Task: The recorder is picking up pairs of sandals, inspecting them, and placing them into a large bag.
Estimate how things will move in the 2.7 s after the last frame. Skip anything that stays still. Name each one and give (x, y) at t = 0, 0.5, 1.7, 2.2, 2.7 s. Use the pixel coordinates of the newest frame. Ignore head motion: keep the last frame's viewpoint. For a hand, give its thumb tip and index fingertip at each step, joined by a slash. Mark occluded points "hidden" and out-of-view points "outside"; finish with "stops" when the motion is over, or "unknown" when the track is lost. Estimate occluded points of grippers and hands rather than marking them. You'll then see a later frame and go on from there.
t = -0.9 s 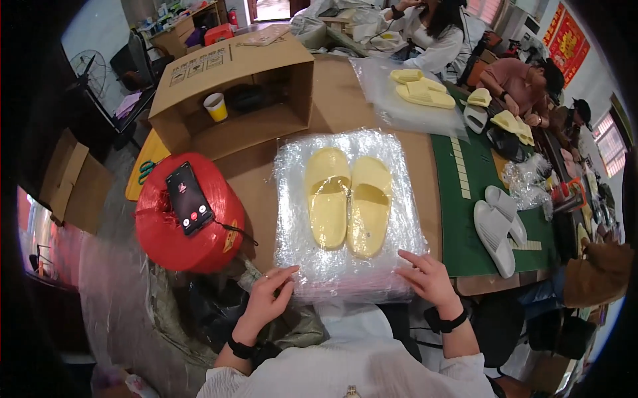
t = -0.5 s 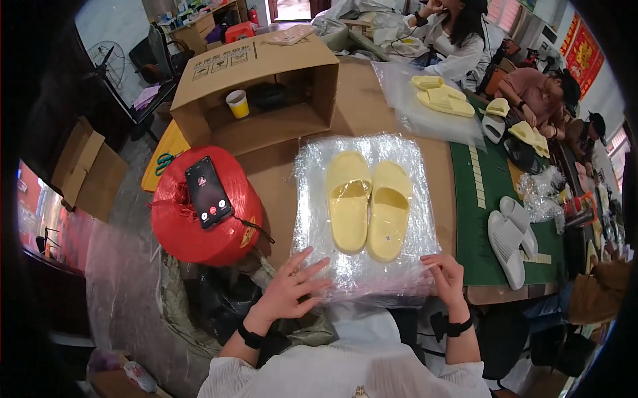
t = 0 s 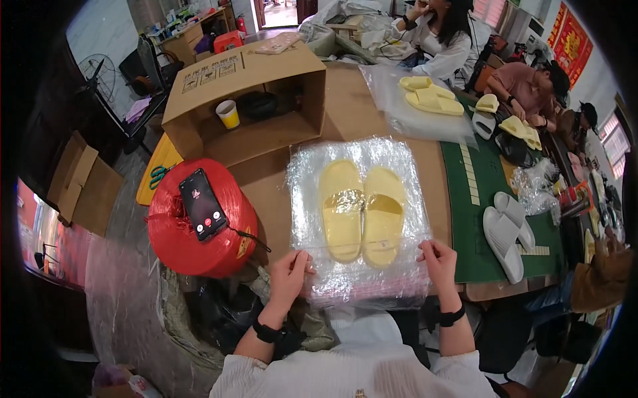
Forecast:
pair of yellow sandals in a clear plastic bag: (362, 212) (362, 213) (364, 211) (392, 196) (424, 244)
left hand: (304, 253)/(310, 261) (309, 250)/(311, 261) (347, 251)/(316, 226) (356, 258)/(332, 222) (360, 296)/(355, 257)
right hand: (425, 244)/(421, 248) (387, 261)/(391, 243) (380, 246)/(402, 224) (408, 248)/(427, 227) (408, 273)/(421, 256)

